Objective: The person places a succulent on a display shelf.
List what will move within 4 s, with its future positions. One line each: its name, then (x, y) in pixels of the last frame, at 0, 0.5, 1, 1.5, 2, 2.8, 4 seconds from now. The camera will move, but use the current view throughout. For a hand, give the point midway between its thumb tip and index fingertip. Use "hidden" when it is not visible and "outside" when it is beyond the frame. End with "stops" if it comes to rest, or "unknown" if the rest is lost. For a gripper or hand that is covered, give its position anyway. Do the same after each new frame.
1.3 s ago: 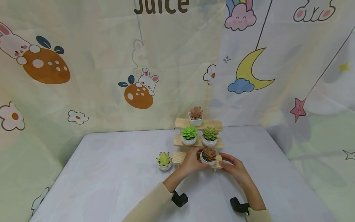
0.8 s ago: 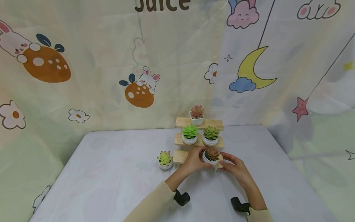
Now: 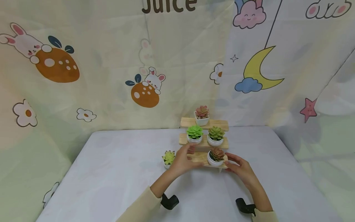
left hand: (202, 154) (193, 152) (179, 151) (169, 156) (171, 161) (171, 161) (177, 156)

